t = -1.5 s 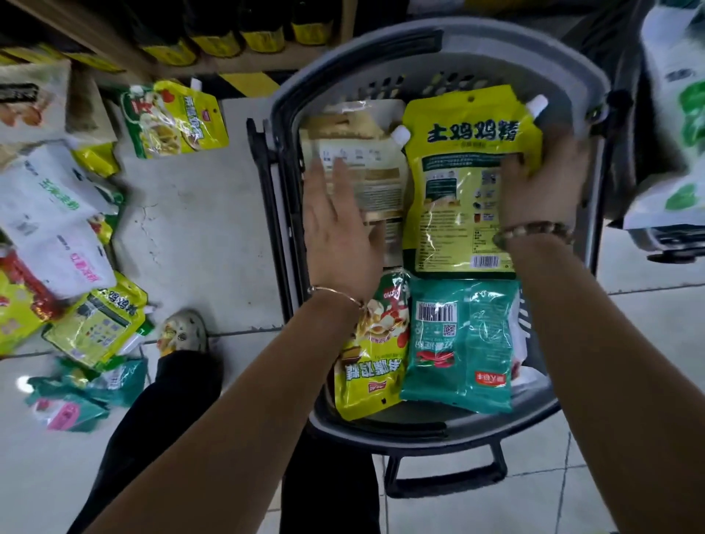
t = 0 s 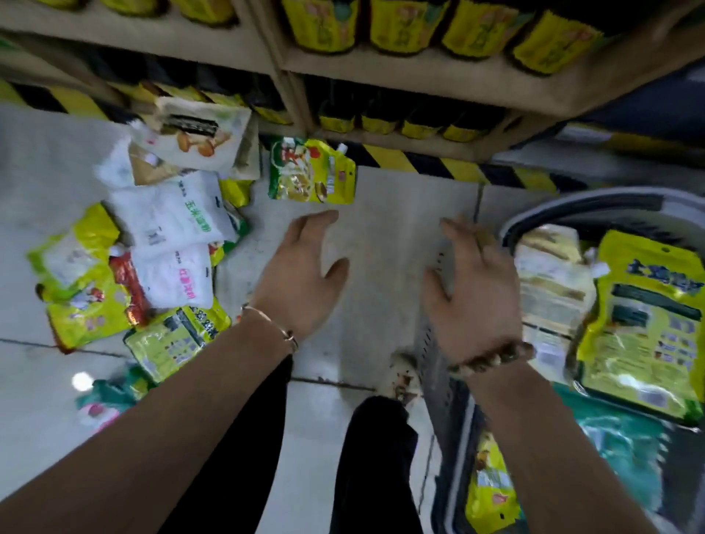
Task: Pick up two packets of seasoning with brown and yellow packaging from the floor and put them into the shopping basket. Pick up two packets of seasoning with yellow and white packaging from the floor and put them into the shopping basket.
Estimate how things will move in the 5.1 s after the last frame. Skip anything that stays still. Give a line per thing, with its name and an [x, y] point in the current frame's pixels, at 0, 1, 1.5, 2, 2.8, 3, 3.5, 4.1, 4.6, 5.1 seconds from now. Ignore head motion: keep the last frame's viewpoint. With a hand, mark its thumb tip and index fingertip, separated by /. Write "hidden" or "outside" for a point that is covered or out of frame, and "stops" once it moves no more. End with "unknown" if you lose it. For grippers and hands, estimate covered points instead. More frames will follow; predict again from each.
small yellow and green spouted chicken seasoning pouch: [313, 172] [313, 172] [307, 202] [236, 221] [192, 226] [188, 221] [178, 206] [475, 351] [534, 429] [561, 465]
cream spouted mushroom seasoning pouch with red logo: [196, 134] [196, 134] [196, 134] [196, 134] [181, 132] [202, 136] [286, 169] [668, 431] [605, 509] [604, 531]
left hand: [347, 256]/[337, 209] [269, 227]/[259, 210] [244, 229]/[243, 220] [224, 235]/[220, 233] [182, 234]/[177, 234] [180, 230]/[172, 231] [165, 227]/[159, 222] [456, 369]/[456, 376] [519, 449]/[527, 415] [563, 525]/[635, 496]
right hand: [425, 266]/[440, 225] [313, 182]/[309, 186] [309, 206]/[309, 198] [236, 208]/[232, 190] [212, 140]/[187, 125] [232, 140]/[218, 133] [343, 181]/[330, 164] outside outside/[687, 521] [614, 487]/[675, 478]

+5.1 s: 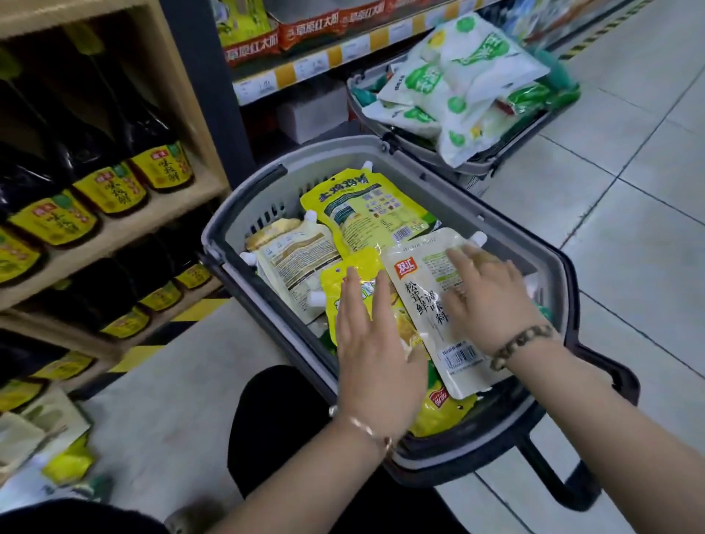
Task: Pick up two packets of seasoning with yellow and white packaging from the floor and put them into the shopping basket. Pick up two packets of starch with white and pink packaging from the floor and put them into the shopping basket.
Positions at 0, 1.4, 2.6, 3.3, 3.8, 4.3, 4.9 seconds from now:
small yellow and green spouted chicken seasoning pouch: [369, 303] [371, 332] stops
cream spouted mushroom seasoning pouch with red logo: [449, 308] [417, 301] stops
white corn starch bag with green label: outside outside outside outside outside [71, 516] [81, 495]
left hand: [418, 332]/[381, 258] [215, 296]/[180, 251] outside outside outside outside outside
right hand: [444, 287]/[449, 244] [253, 312]/[255, 270] outside outside outside [79, 505]/[72, 503] [79, 485]/[78, 479]

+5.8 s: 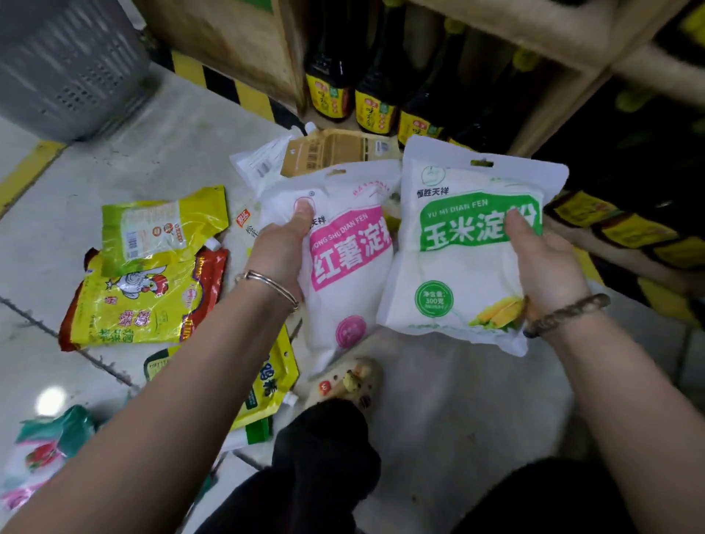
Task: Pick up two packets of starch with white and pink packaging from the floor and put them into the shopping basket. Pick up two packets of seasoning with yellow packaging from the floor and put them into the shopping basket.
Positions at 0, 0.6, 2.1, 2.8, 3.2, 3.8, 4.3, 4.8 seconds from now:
white corn starch bag with green label: [468, 244] hidden hidden outside outside hidden hidden hidden
white sweet potato starch bag with pink label: [339, 259] hidden outside outside outside stops
left hand: [311, 194]/[318, 218] outside outside outside outside [510, 122]/[502, 66] [215, 310]/[206, 286] [212, 387]/[217, 366]

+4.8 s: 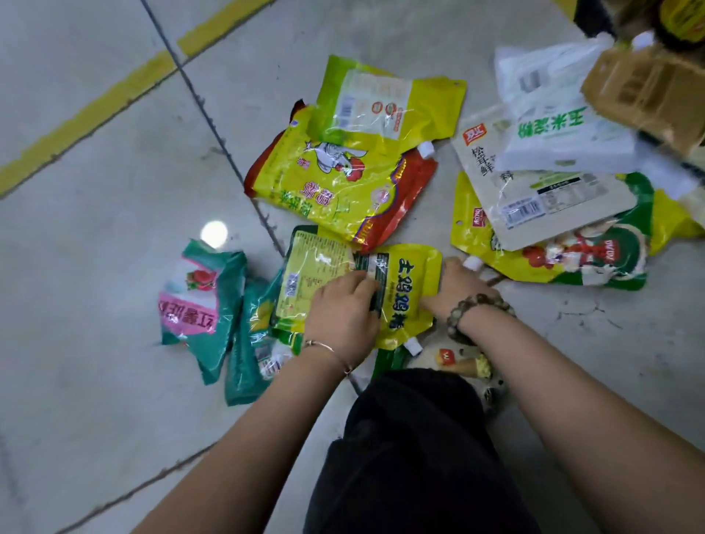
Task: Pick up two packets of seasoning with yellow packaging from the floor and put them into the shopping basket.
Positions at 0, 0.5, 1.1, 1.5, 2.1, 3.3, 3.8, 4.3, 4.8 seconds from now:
large yellow spouted chicken seasoning pouch with dark green base: [358, 288] [365, 280] [451, 265] [491, 258] [532, 265] hidden hidden hidden hidden
yellow seasoning bag with red ends: [336, 182] [336, 182] [336, 182] [336, 182] [376, 193] hidden hidden hidden hidden
left hand: [369, 309]/[376, 287] [364, 298]/[383, 273] [419, 219]/[419, 215] [363, 230]/[367, 181] [387, 204]/[396, 174] unknown
right hand: [418, 295]/[442, 271] [437, 258]/[434, 268] [444, 260]/[448, 245] [488, 241]/[528, 260] [537, 243]/[571, 257] unknown

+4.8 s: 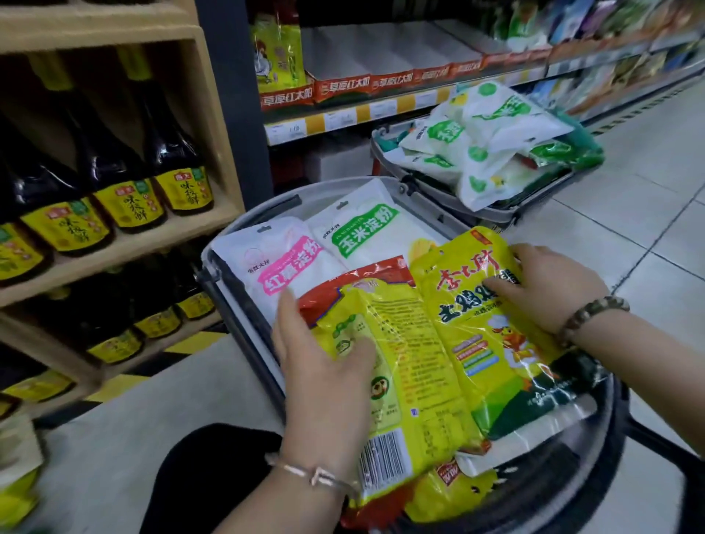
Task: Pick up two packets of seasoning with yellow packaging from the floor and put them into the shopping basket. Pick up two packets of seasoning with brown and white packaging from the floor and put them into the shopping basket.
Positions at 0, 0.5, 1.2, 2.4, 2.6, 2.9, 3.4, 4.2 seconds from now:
yellow seasoning bag with red ends: [391, 385] [402, 398] [392, 402] hidden hidden hidden hidden hidden
left hand: [379, 326]/[316, 277] [427, 341]/[378, 295] [429, 347]/[396, 295] outside outside outside outside outside
right hand: [481, 274]/[507, 255] [450, 315]/[444, 264] [434, 323]/[441, 264] outside outside outside outside outside

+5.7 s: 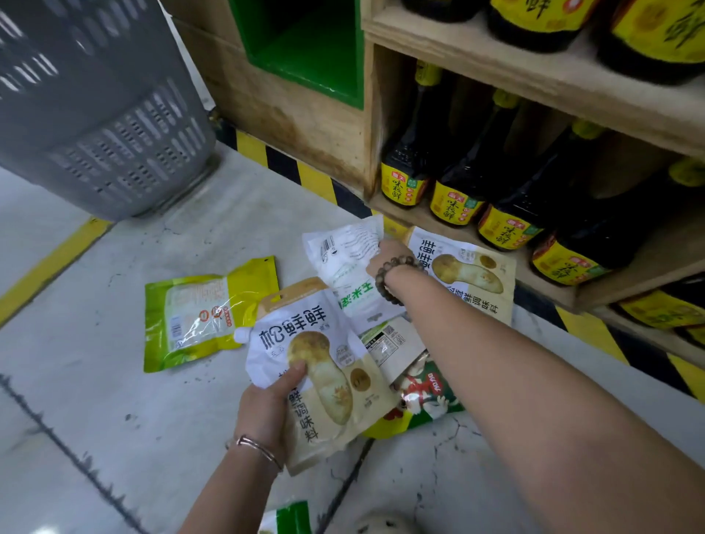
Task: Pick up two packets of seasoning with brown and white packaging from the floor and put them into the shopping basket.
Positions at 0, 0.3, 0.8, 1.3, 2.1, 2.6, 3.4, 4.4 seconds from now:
brown and white spouted mushroom seasoning pouch: [317, 372] [344, 367] [634, 438] hidden hidden hidden hidden hidden
white corn starch bag with green lettering: [355, 270] [440, 275] outside hidden hidden hidden hidden hidden
left hand: [306, 365]/[304, 360] [333, 361]/[331, 347] [673, 454]/[566, 358] unknown
right hand: [375, 254]/[375, 257] [450, 266]/[442, 245] outside unknown

